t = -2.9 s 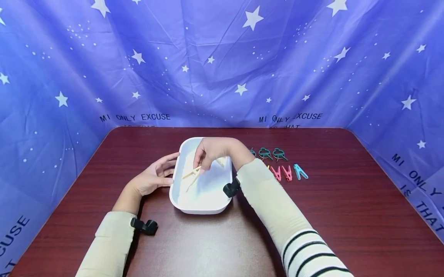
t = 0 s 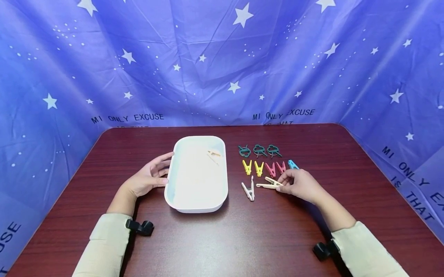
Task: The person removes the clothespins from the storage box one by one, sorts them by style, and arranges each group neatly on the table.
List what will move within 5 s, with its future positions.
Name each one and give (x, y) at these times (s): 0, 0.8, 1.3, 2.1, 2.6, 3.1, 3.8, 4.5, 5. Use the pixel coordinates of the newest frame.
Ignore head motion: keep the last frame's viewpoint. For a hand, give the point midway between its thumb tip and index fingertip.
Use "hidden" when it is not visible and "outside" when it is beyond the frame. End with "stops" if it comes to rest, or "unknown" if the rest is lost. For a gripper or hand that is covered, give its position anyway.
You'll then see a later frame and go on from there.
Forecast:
cream plastic clothespin with hook: (271, 183) (264, 189) stops
cream plastic clothespin with hook: (214, 155) (214, 155) (214, 155) (214, 155) (214, 155) (214, 155) (211, 155) (197, 162) (197, 161)
right hand: (282, 188) (273, 197) (273, 191) (246, 167) (222, 147) (206, 139) (197, 148) (189, 156) (194, 156)

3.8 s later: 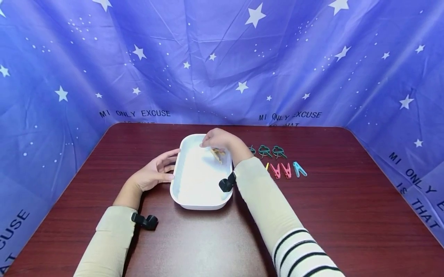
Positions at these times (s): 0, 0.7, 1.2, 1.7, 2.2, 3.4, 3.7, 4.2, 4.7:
cream plastic clothespin with hook: (218, 154) (204, 160) (204, 160) (203, 160) (202, 152) (228, 148) (240, 153) (253, 157) (260, 163)
right hand: (204, 146) (196, 154) (200, 154) (203, 163) (201, 154) (227, 147) (238, 151) (252, 155) (259, 161)

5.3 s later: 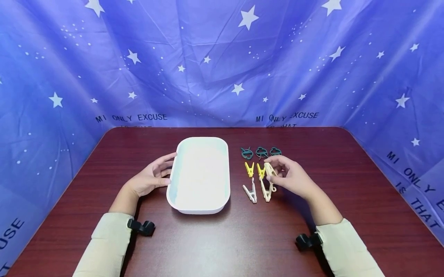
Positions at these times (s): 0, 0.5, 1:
cream plastic clothespin with hook: (271, 173) (281, 185) (285, 191)
right hand: (270, 171) (281, 183) (285, 189)

